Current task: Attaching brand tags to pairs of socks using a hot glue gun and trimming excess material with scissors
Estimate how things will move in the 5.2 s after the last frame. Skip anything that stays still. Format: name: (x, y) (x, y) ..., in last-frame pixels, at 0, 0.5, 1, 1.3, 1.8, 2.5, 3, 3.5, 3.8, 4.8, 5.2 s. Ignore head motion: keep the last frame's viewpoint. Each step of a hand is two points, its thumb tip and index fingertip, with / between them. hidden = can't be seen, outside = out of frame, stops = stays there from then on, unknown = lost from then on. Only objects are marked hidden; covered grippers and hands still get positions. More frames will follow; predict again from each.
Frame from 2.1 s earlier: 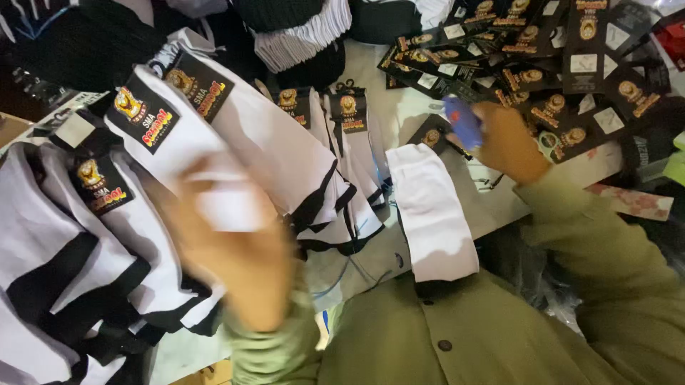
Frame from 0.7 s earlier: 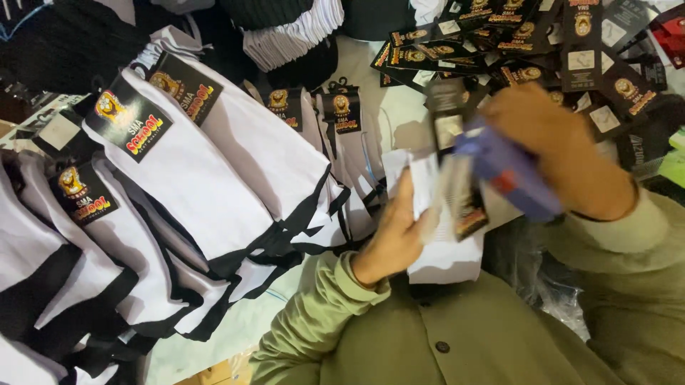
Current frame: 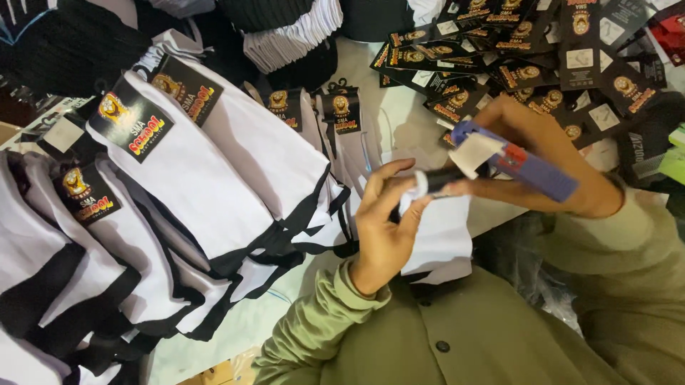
blue tagging gun: (514, 160) (463, 196) (470, 198) (469, 194) (551, 164) (578, 45) (663, 35) (644, 54) (560, 147) (481, 189) (458, 189)
white and black sock pair: (437, 227) (418, 210) (429, 229) (437, 232) (367, 182) (153, 191) stops
white and black sock pair: hidden hidden hidden hidden (440, 220) (440, 220) (440, 220) (437, 212) (434, 200) (410, 200) (414, 203)
black brand tag with lion logo: (439, 179) (398, 148) (404, 156) (410, 158) (326, 142) (75, 136) stops
black brand tag with lion logo: hidden hidden hidden hidden hidden hidden hidden (588, 54) (479, 156) (401, 159) (406, 153)
left hand: (425, 195)/(420, 180) (396, 173)/(386, 162) (426, 190)/(430, 178) (417, 190)/(437, 171) (309, 177)/(272, 155) (367, 218)/(358, 199) (419, 197)/(406, 186) (423, 211)/(409, 197) (416, 201)/(410, 163) (388, 175)/(385, 170) (393, 178)/(389, 163)
right hand: (455, 197)/(463, 141) (434, 195)/(445, 187) (438, 209)/(441, 196) (436, 189)/(433, 196) (530, 166)/(536, 145) (572, 56)/(588, 42) (611, 37)/(628, 29) (587, 59)/(608, 40) (522, 138)/(497, 124) (442, 192)/(456, 170) (430, 190)/(438, 183)

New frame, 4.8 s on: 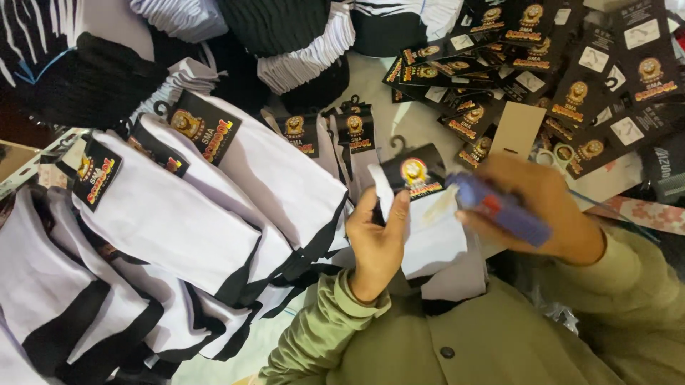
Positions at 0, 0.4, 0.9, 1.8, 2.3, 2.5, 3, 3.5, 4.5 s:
blue tagging gun: (501, 210) (476, 208) (480, 207) (665, 117) (583, 71) (601, 69) (656, 78) (635, 103) (537, 190)
white and black sock pair: (428, 225) (432, 226) (433, 234) (244, 215) (156, 212) stops
white and black sock pair: (455, 280) (455, 280) (455, 280) (455, 280) (455, 280) (455, 280) (457, 236) (454, 236) (460, 244)
black brand tag with lion logo: (414, 174) (420, 168) (420, 163) (134, 198) (73, 162) stops
black brand tag with lion logo: hidden hidden hidden hidden hidden hidden (595, 101) (558, 113) (461, 204)
left hand: (403, 195)/(400, 189) (409, 198)/(404, 182) (423, 201)/(435, 181) (216, 203)/(135, 193) (369, 230)/(335, 213) (437, 219)/(412, 200) (449, 230)/(430, 210) (450, 230)/(425, 202) (454, 228)/(434, 195)
right hand: (460, 213)/(474, 190) (447, 210)/(455, 203) (447, 215)/(466, 204) (654, 110)/(621, 112) (583, 79)/(597, 82) (594, 71)/(600, 75) (601, 79)/(614, 73) (567, 102)/(577, 96) (485, 200)/(496, 168)

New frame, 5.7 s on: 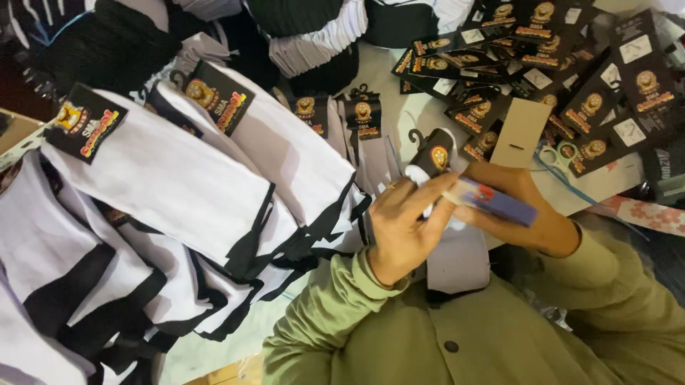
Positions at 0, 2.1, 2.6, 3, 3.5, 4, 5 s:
blue tagging gun: (490, 201) (558, 130) (543, 137) (501, 167) (517, 165) (585, 174) (570, 165)
white and black sock pair: (444, 214) (164, 198) stops
white and black sock pair: (458, 265) (458, 265) (458, 265) (458, 265) (458, 265) (465, 229) (460, 231)
black brand tag with lion logo: (435, 154) (90, 148) stops
black brand tag with tan back: (520, 135) (520, 135) (520, 135) (542, 117) (557, 122) (527, 164) (534, 172)
right hand: (456, 207)/(462, 201) (534, 129)/(553, 143) (521, 138)/(531, 129) (509, 152)/(498, 150) (510, 162)/(522, 152) (578, 166)/(580, 161) (552, 157)/(560, 155)

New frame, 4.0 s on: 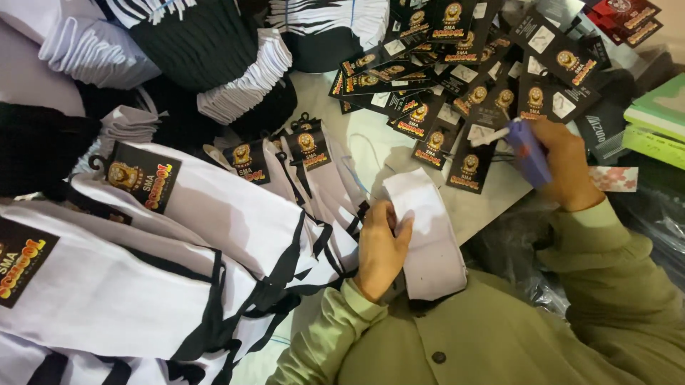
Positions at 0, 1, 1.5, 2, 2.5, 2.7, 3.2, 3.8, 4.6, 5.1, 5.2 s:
blue tagging gun: (528, 152) (513, 146) (532, 140) (540, 139) (550, 168) (481, 198) (502, 181) (459, 202) (461, 213) (451, 200) (465, 197)
white and black sock pair: (426, 233) (427, 235) (431, 232) (425, 227) (428, 216) (440, 236) (412, 212) (388, 192) (411, 207) (403, 209) (413, 210)
black brand tag with tan back: (474, 153) (483, 159) (493, 155) (493, 152) (477, 175) (428, 176) (416, 205) (385, 163) (398, 174) (393, 175) (400, 168)
left hand: (410, 217)/(394, 217) (425, 242)/(399, 222) (430, 224)/(411, 209) (419, 233)/(410, 208) (406, 206)/(408, 194) (413, 215)/(417, 189) (424, 213)/(402, 193) (387, 189)/(377, 176) (427, 203)/(421, 188) (404, 207)/(409, 189) (394, 192)/(382, 163)
right hand: (520, 146)/(520, 141) (496, 142)/(502, 138) (501, 134)/(505, 130) (501, 131)/(507, 131) (507, 143)/(490, 145) (447, 193)/(424, 177) (454, 213)/(451, 171) (428, 205)/(441, 195) (423, 223)/(433, 208) (433, 192)/(437, 222) (433, 206)/(452, 216)

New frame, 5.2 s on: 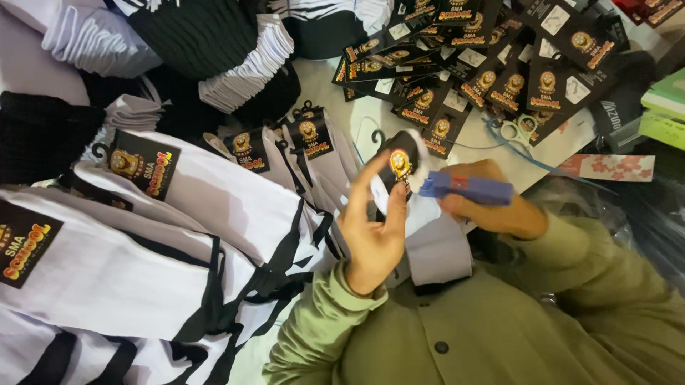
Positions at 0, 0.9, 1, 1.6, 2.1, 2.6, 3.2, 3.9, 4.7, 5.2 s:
blue tagging gun: (467, 190) (457, 116) (445, 124) (528, 91) (567, 100) (497, 177) (496, 180) (455, 190) (469, 190) (615, 103)
white and black sock pair: (409, 203) (343, 174) (343, 174) (343, 174) (343, 174) (343, 174) (343, 174) (343, 174) (343, 174) hidden
white and black sock pair: (440, 251) (440, 251) (440, 251) (432, 216) (428, 205) (433, 219) (410, 209) (396, 191) (412, 202) (366, 185)
black brand tag with tan back: (400, 160) (352, 144) (352, 144) (352, 144) (352, 144) (352, 144) (352, 144) (352, 144) (352, 144) hidden
black brand tag with lion logo: hidden hidden hidden (497, 118) (497, 105) (436, 186) (416, 172) (403, 151) (410, 167) (362, 143)
left hand: (393, 184)/(380, 155) (388, 174)/(376, 167) (415, 195)/(386, 192) (433, 215)/(422, 196) (423, 217)/(416, 207) (423, 214)/(425, 184) (409, 192)/(394, 178) (419, 194)/(383, 159) (402, 189)/(394, 164) (357, 154)/(317, 121)
right hand: (434, 199)/(453, 209) (447, 121)/(460, 113) (453, 134)/(452, 114) (490, 97)/(496, 98) (511, 109)/(522, 97) (453, 187)/(441, 160) (461, 176)/(470, 151) (433, 195)/(439, 191) (440, 198)/(462, 212) (576, 95)/(569, 126)

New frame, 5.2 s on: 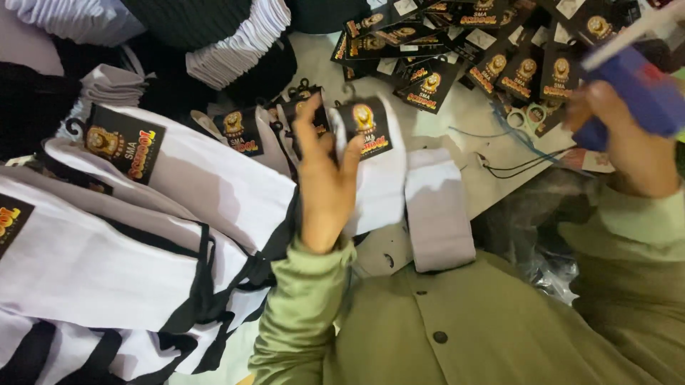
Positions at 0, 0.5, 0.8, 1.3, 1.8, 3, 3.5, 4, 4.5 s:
blue tagging gun: (632, 94) (507, 51) (533, 40) (632, 42) (645, 81) (488, 187) (478, 178) (478, 180) (491, 179)
white and black sock pair: (375, 176) (367, 164) stops
white and black sock pair: (440, 212) (440, 212) (445, 206) (445, 206) (448, 202) (422, 178) (430, 198) (441, 206) (436, 204)
black brand tag with lion logo: hidden hidden (499, 60) (566, 58) (546, 98) (413, 141) (429, 137) (414, 145) (420, 149)
left hand: (358, 139)/(317, 102) (436, 198)/(406, 174) (429, 189)/(434, 184) (437, 202)/(419, 172) (435, 191)/(431, 160) (401, 170)/(392, 158) (420, 177)/(413, 159) (419, 176)/(439, 159) (412, 172)/(396, 138)
right hand: (592, 84)/(580, 117) (503, 61)/(519, 45) (523, 34)/(524, 35) (569, 77)/(582, 37) (548, 104)/(562, 84) (451, 197)/(466, 167) (444, 181)/(455, 182) (442, 182)/(451, 193) (456, 185)/(469, 207)

